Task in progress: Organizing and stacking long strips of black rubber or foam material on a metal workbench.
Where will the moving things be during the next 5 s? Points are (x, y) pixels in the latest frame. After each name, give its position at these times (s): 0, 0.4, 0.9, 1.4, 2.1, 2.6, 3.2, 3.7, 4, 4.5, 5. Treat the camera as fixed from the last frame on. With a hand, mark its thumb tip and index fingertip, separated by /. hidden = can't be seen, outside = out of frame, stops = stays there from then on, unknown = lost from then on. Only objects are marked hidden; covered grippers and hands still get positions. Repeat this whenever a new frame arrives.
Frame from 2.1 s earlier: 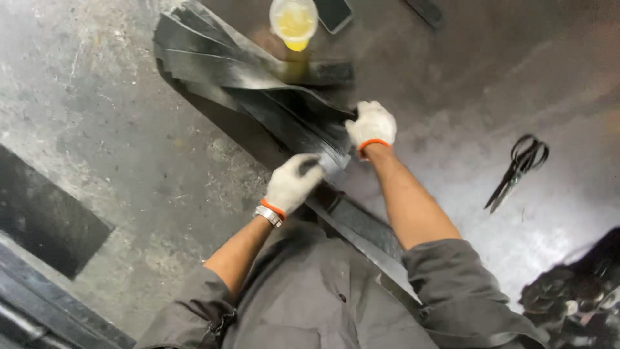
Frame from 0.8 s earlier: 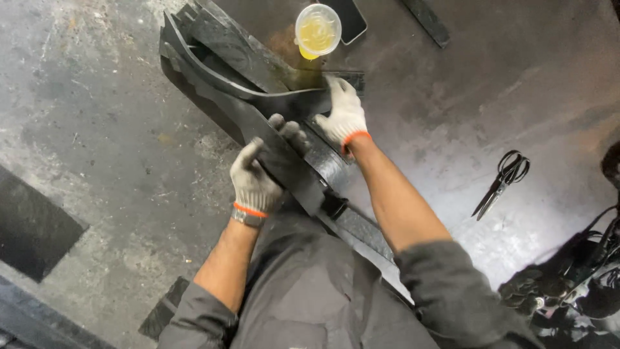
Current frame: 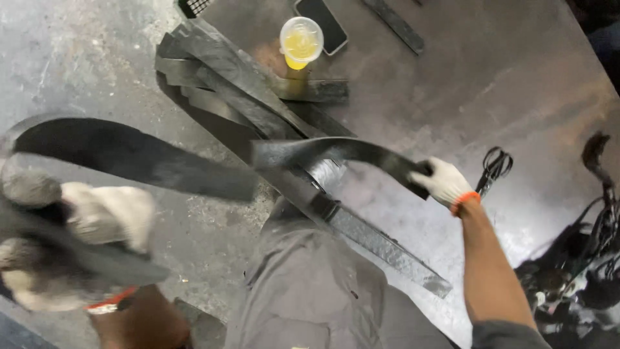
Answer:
black rubber strip: (107, 150) (334, 146) (355, 169) (356, 171) (565, 348) (537, 313) (419, 265) (419, 263) (414, 258) (412, 253) (380, 248)
black rubber strip: (339, 150) (352, 171) (408, 172) (416, 173) outside (580, 324) (444, 268) (444, 266) (438, 261) (433, 255) hidden
left hand: (235, 198)/(253, 203) (389, 180)/(391, 156) (414, 191)/(412, 177) (413, 186)/(407, 179) (513, 302)/(549, 253) (419, 250)/(454, 224) (368, 243)/(388, 222) (367, 239)/(386, 218) (366, 237)/(381, 208) (371, 237)/(375, 198) (330, 180)/(325, 180)
right hand: (412, 173)/(423, 168) (438, 192)/(428, 188) (446, 198)/(432, 191) (432, 200)/(434, 191) outside unknown

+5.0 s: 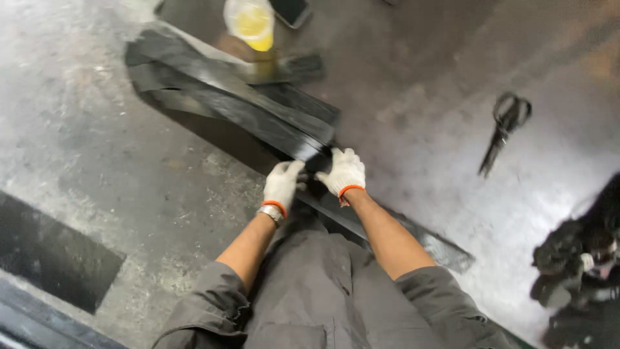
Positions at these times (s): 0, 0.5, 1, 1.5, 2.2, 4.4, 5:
short black rubber strip: (237, 111) (252, 130) (239, 144) (204, 116) (188, 107) (223, 70) (341, 166)
pair of black rubber strips: hidden (219, 75) (231, 94) (239, 105) (249, 106) (486, 193) (380, 172)
left hand: (298, 160)/(297, 162) (217, 108)/(231, 101) (184, 115)/(197, 116) (214, 130)/(221, 139) (217, 115)/(208, 136) (257, 124)/(254, 105) (328, 188)/(336, 182)
right hand: (318, 175)/(334, 152) (280, 185)/(284, 174) (297, 188)/(277, 162) (311, 159)/(323, 151) (300, 126)/(322, 133) (469, 198)/(482, 179) (401, 156)/(386, 160)

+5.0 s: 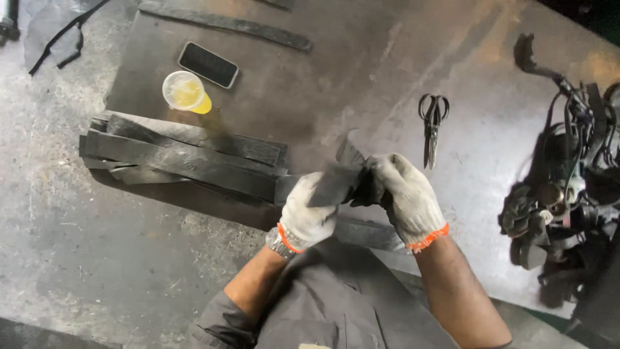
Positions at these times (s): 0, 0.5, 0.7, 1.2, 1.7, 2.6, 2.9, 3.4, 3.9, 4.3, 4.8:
short black rubber strip: (334, 182) (349, 177) (370, 178) (347, 135) (379, 94) stops
pair of black rubber strips: (368, 182) (376, 199) (396, 201) (399, 198) (550, 244) (527, 230) (517, 233) (526, 250) (515, 245) (511, 245) (508, 239)
left hand: (328, 205)/(334, 197) (369, 192)/(366, 183) (386, 189)/(382, 181) (305, 107)/(325, 113) (408, 178)/(415, 154) (484, 245)/(495, 186) (468, 259)/(489, 186) (452, 283)/(485, 198) (447, 284)/(482, 202) (458, 280)/(494, 204) (417, 237)/(447, 183)
right hand: (381, 159)/(370, 167) (378, 186)/(372, 189) (400, 178)/(389, 178) (442, 213)/(436, 209) (585, 264)/(601, 273) (496, 207)/(481, 206) (504, 208)/(481, 205) (524, 216)/(498, 213) (524, 227)/(474, 212) (505, 212)/(476, 212) (521, 245)/(529, 236)

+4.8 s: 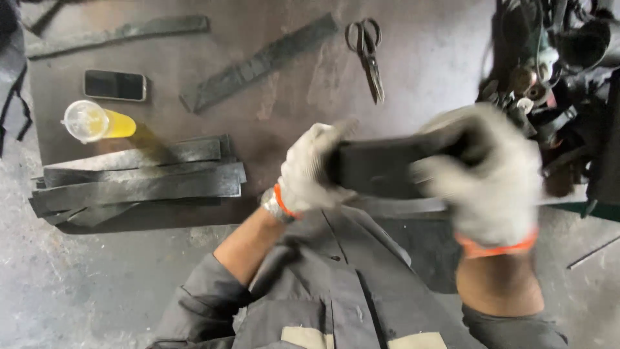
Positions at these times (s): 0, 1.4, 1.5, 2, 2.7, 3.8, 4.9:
pair of black rubber strips: (387, 167) (347, 195) (349, 194) (337, 196) (317, 189) (317, 189) hidden
black rubber strip: hidden hidden hidden (139, 198) (118, 191) outside (219, 173)
black rubber strip: hidden hidden hidden hidden (163, 202) outside (261, 166)
left hand: (353, 191)/(349, 127) (289, 220)/(288, 194) (287, 220)/(284, 193) (282, 222)/(272, 195) (216, 195)/(218, 183) outside (236, 159)/(231, 139)
right hand: (430, 162)/(437, 149) (420, 185)/(418, 182) (420, 184)/(418, 182) (410, 173)/(430, 170) (252, 173)/(258, 169) outside (241, 184)/(266, 161)

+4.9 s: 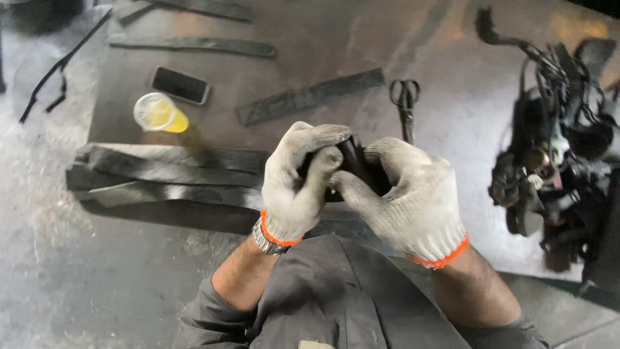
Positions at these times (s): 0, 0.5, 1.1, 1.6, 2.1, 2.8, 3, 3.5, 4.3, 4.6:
black rubber strip: (334, 163) (498, 162) (404, 214) (388, 214) (387, 213) (383, 214) (383, 214) (384, 212) (383, 216) (380, 212)
black rubber strip: (358, 167) (510, 180) (411, 217) (396, 215) (395, 215) (390, 215) (390, 216) (390, 212) (395, 214) (388, 211)
left hand: (335, 156)/(341, 137) (391, 204)/(396, 145) (333, 233)/(340, 199) (329, 224)/(341, 195) (334, 224)/(331, 206) (328, 227)/(330, 200) (325, 228)/(329, 200) (328, 219)/(332, 195) (329, 228)/(339, 192) (327, 227)/(332, 201)
right hand: (338, 178)/(361, 164) (575, 205)/(584, 185) (466, 228)/(461, 223) (441, 228)/(437, 229) (442, 226)/(433, 228) (443, 226)/(436, 227) (443, 227)/(435, 228) (442, 228)/(435, 227) (439, 227)/(457, 218) (417, 236)/(420, 209)

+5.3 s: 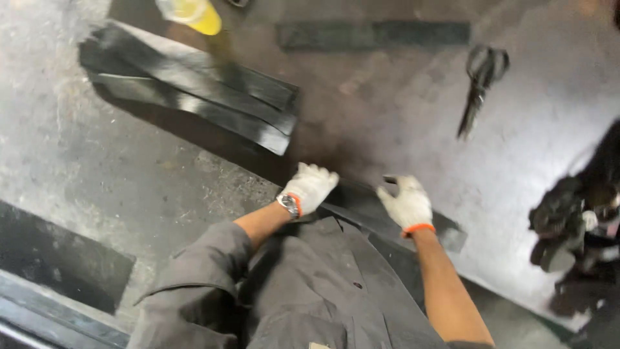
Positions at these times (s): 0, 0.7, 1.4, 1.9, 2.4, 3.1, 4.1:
black rubber strip: (373, 206) (287, 193) stops
pair of black rubber strips: (199, 82) (186, 89) (79, 75) (11, 94) outside (140, 181) (345, 187)
left hand: (321, 188)/(327, 178) (295, 159)/(297, 168) (271, 159)/(278, 176) (195, 132)/(196, 133) (87, 168)/(25, 95) (258, 168)/(240, 120) (334, 169)/(354, 111)
right hand: (378, 190)/(390, 177) (291, 119)/(312, 129) (178, 92)/(188, 94) (4, 75)/outside (205, 164)/(175, 105) (328, 141)/(318, 129) (390, 148)/(369, 154)

